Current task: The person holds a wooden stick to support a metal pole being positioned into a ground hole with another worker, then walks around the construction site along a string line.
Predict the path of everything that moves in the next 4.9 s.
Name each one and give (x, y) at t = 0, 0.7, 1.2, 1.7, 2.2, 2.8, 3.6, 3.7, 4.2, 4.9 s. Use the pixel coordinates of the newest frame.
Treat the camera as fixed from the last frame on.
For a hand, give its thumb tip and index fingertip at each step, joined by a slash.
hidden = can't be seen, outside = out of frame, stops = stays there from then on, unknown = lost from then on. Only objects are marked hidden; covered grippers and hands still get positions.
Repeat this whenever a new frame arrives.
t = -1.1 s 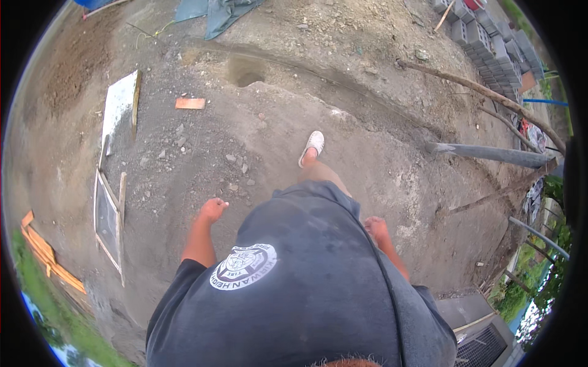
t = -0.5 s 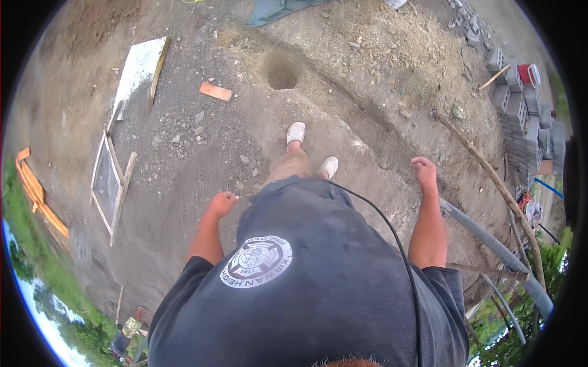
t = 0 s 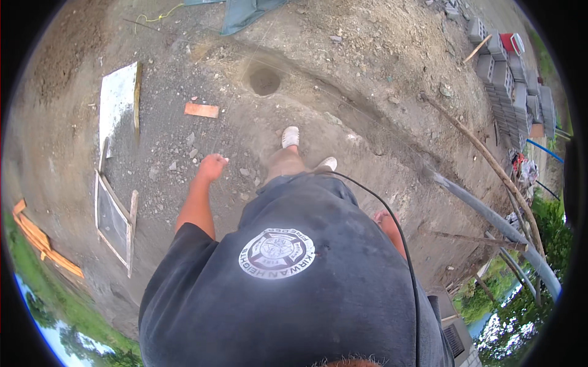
left hand: (227, 163)/(223, 164) (292, 131)/(278, 129) (397, 197)/(392, 186) (400, 196)/(398, 193) (404, 228)/(404, 224) (383, 245)/(384, 240) (336, 320)/(339, 317) (331, 321)/(333, 319) (328, 326)/(329, 324) (275, 355)/(278, 354)
right hand: (380, 217)/(377, 219) (343, 265)/(342, 263) (309, 286)/(310, 283) (298, 263)/(295, 260) (291, 245)/(289, 242) (266, 256)/(266, 255) (269, 283)/(268, 280) (259, 282)/(258, 282) (249, 344)/(248, 343) (231, 335)/(230, 334)

